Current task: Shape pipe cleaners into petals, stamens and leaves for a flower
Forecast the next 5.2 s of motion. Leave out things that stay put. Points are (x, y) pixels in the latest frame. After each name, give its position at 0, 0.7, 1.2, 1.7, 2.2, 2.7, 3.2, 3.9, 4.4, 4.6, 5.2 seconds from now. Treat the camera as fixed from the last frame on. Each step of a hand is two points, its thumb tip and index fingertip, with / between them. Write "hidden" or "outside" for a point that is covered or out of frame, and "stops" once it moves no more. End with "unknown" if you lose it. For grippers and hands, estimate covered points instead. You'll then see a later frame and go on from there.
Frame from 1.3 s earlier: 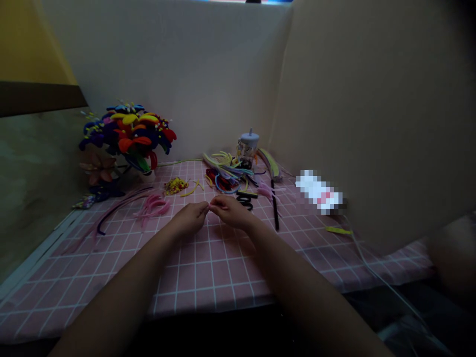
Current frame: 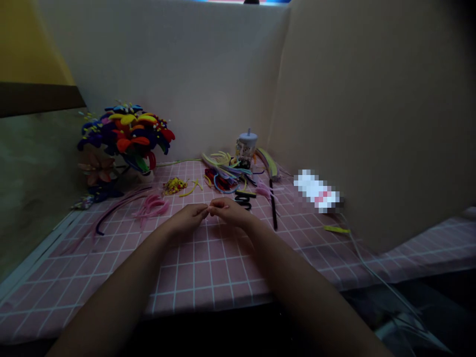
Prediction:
pink pipe cleaner petal: (209, 207) (195, 194) (212, 196) (216, 198) (216, 199) (213, 193) (215, 201) (213, 202) (206, 194) (209, 193) (210, 200)
left hand: (211, 211)/(212, 218) (206, 194)/(209, 196) (216, 208)/(214, 215) (214, 208)/(211, 217) (217, 204)/(217, 214) (214, 200)/(214, 208) (217, 207)/(217, 213) (217, 207)/(218, 215) (212, 199)/(213, 205) (215, 200)/(216, 206) (216, 205)/(220, 209)
right hand: (209, 210)/(213, 216) (206, 200)/(206, 206) (210, 197)/(209, 201) (207, 205)/(211, 208) (215, 195)/(217, 198) (210, 199)/(214, 201) (211, 204)/(216, 207) (211, 198)/(215, 203) (222, 186)/(219, 191) (213, 194)/(207, 204) (210, 200)/(205, 203)

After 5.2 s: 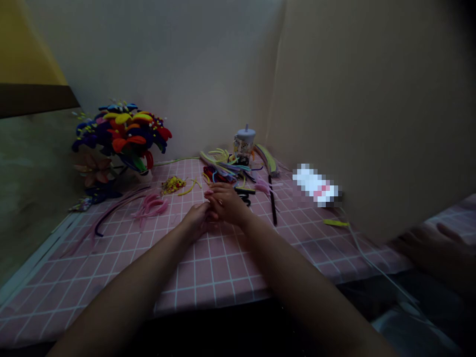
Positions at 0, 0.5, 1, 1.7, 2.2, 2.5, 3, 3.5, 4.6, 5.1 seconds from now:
pink pipe cleaner petal: (209, 197) (210, 194) (208, 198) (205, 198) (207, 198) (208, 198) (210, 196) (203, 193) (189, 181) (191, 180)
left hand: (215, 203)/(219, 207) (215, 200)/(219, 206) (209, 196)/(206, 197) (209, 195)/(207, 195) (207, 196)/(207, 196) (211, 198)/(209, 198) (212, 201)/(210, 201) (207, 196)/(207, 196) (192, 186)/(190, 188) (194, 187)/(193, 188)
right hand: (208, 198)/(204, 201) (210, 193)/(208, 191) (209, 197)/(205, 195) (210, 196)/(207, 197) (209, 196)/(206, 195) (210, 196)/(207, 197) (210, 192)/(210, 192) (204, 200)/(205, 201) (201, 206)/(200, 211) (207, 196)/(202, 201)

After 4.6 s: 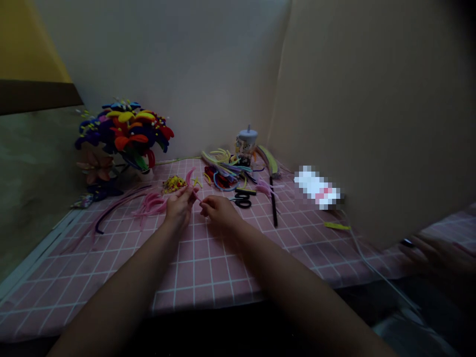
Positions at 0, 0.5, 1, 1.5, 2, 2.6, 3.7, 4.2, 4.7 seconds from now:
pink pipe cleaner petal: (190, 180) (192, 180) (196, 178) (196, 178) (196, 178) (180, 173) hidden hidden hidden
left hand: (193, 185)/(190, 187) (195, 187)/(194, 188) (198, 188)/(200, 190) (198, 188)/(198, 189) (197, 187)/(197, 189) (181, 180)/(182, 182) unknown
right hand: (201, 206)/(200, 210) (208, 196)/(203, 201) (204, 205)/(204, 203) (204, 206)/(204, 203) (204, 209)/(204, 206) (205, 208)/(207, 208) (204, 211)/(207, 211) (206, 211)/(208, 211) (208, 209)/(209, 209)

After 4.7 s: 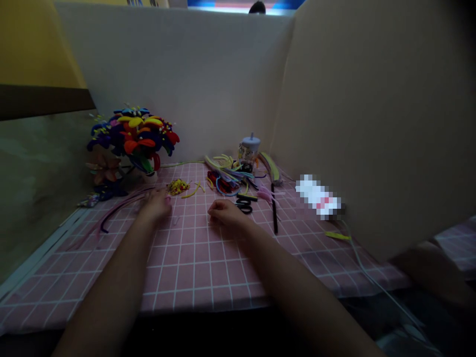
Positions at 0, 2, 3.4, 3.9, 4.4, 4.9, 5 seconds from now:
bunch of yellow pipe cleaners: (223, 161) (223, 161) (223, 161) (231, 158) (231, 160) (232, 159) (236, 154)
left hand: (173, 201)/(169, 189) (168, 197)/(167, 199) (230, 169)/(228, 165) (232, 169)/(231, 169) (230, 173)/(231, 172) stops

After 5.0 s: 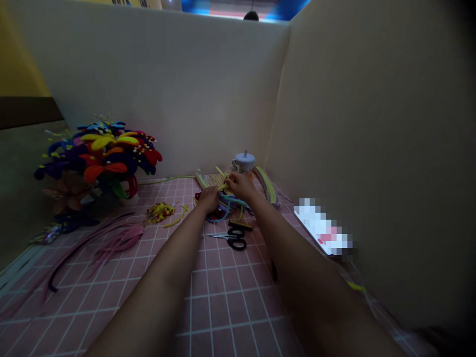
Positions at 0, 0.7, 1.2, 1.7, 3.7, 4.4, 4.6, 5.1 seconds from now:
bunch of yellow pipe cleaners: (225, 179) (268, 153) (210, 184) (210, 221) (213, 203) (190, 219) (199, 226) (220, 228)
left hand: (219, 193)/(220, 191) (221, 192)/(221, 188) (210, 188)/(217, 194) (199, 226)/(198, 235) (172, 228)/(169, 236) (185, 234)/(181, 245) (193, 241)/(191, 254) (191, 241)/(186, 254)
right hand: (227, 181)/(228, 184) (283, 170)/(284, 174) (220, 208)/(223, 210) (198, 222)/(196, 228) (210, 209)/(210, 201) (191, 227)/(190, 224) (196, 225)/(193, 227) (218, 213)/(218, 216)

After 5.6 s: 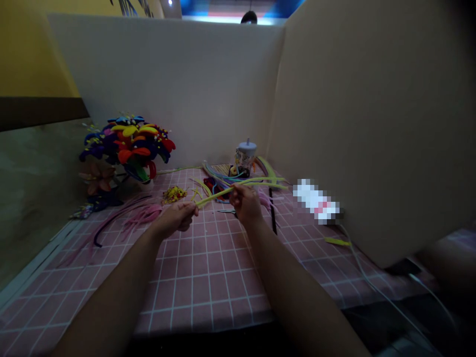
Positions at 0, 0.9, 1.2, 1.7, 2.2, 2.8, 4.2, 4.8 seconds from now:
bunch of yellow pipe cleaners: (234, 187) (220, 187) (214, 189) (207, 203) (209, 200) (205, 202) (212, 198) (250, 202)
left hand: (196, 205)/(194, 215) (174, 195)/(169, 203) (166, 191)/(162, 205) (146, 203)/(139, 220) (151, 196)/(154, 209) (145, 198)/(144, 211) (151, 202)/(152, 200) (199, 231)/(200, 228)
right hand: (235, 186)/(234, 188) (249, 176)/(242, 183) (250, 178)/(243, 186) (257, 194)/(257, 208) (253, 194)/(254, 209) (249, 194)/(249, 209) (262, 191)/(255, 193) (292, 192)/(272, 189)

